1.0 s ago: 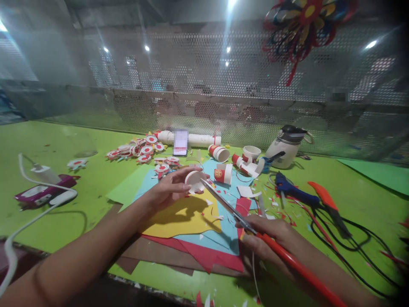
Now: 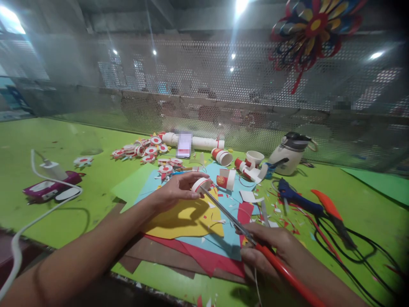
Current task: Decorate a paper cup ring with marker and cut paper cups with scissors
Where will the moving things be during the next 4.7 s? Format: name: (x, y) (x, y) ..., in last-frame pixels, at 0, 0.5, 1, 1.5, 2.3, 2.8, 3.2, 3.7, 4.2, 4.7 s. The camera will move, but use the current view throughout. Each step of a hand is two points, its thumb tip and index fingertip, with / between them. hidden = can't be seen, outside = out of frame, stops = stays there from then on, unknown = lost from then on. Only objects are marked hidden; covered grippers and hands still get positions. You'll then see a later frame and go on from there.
left hand: (200, 199)/(209, 178) (200, 199)/(209, 179) (200, 199)/(209, 180) (200, 199)/(210, 180) (197, 192)/(207, 175) stops

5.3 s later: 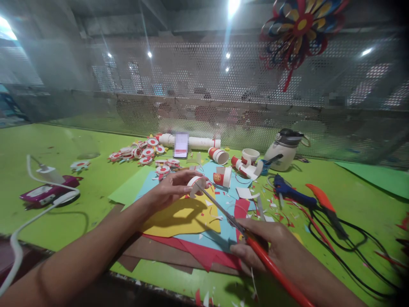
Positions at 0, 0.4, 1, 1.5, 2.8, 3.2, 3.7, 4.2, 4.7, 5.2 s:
right hand: (229, 246)/(240, 255) (229, 246)/(238, 254) (227, 248)/(232, 242) (226, 249)/(237, 251) (228, 247)/(237, 255) (228, 246)/(243, 258) (229, 243)/(245, 250) (241, 236)/(248, 252) (241, 242)/(249, 256) (242, 242)/(240, 256)

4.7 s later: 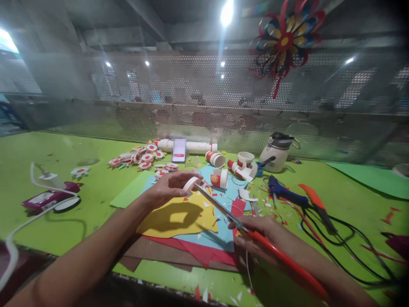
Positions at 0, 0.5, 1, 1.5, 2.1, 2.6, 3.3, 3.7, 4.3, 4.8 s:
left hand: (187, 196)/(199, 178) (188, 198)/(201, 180) (189, 197)/(201, 180) (189, 197)/(201, 181) (187, 197)/(198, 181) (193, 192)/(197, 174) (198, 192)/(199, 171) stops
right hand: (236, 238)/(244, 251) (236, 236)/(235, 250) (236, 236)/(230, 247) (236, 237)/(228, 240) (234, 238)/(228, 244) (229, 233)/(237, 250) (229, 231)/(236, 244) (231, 231)/(231, 238) (237, 231)/(226, 229) (237, 233)/(225, 225)

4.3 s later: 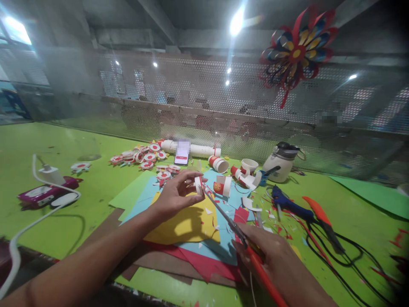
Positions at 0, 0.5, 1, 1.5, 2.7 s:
right hand: (242, 244)/(231, 240) (243, 246)/(229, 236) (242, 246)/(230, 239) (242, 247)/(228, 237) (245, 244)/(232, 231)

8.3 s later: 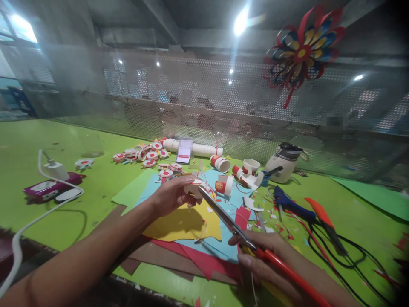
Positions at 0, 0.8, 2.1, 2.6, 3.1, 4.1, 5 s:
white paper cup base ring: (198, 188) (200, 186) (201, 186) (198, 185) (196, 188) (193, 196) (194, 195)
left hand: (195, 181)/(203, 190) (200, 187)/(205, 178) (199, 189)/(205, 178) (191, 178)/(205, 180) (192, 175)/(200, 190) (190, 185)/(199, 199) (191, 184)/(198, 200)
right hand: (245, 255)/(235, 251) (237, 245)/(229, 244) (239, 247)/(232, 246) (252, 254)/(241, 239) (256, 253)/(244, 249) (252, 246)/(234, 273) (250, 253)/(239, 264)

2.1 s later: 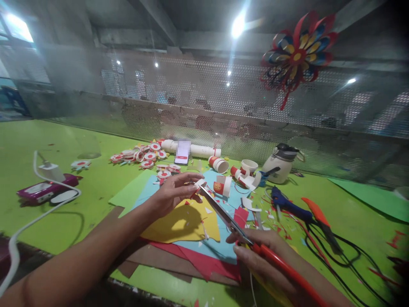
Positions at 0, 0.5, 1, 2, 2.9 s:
white paper cup base ring: (200, 187) (197, 186) (194, 189) (191, 196) (193, 196)
large red-handled scissors: (244, 238) (246, 237) (245, 238) (242, 246) (244, 245)
left hand: (198, 189)/(204, 179) (190, 178)/(203, 181) (190, 175)/(199, 191) (189, 186)/(198, 199) (190, 185)/(196, 200)
right hand: (238, 247)/(231, 247) (250, 254)/(239, 239) (254, 252)/(242, 249) (250, 246)/(233, 273) (248, 253)/(237, 264)

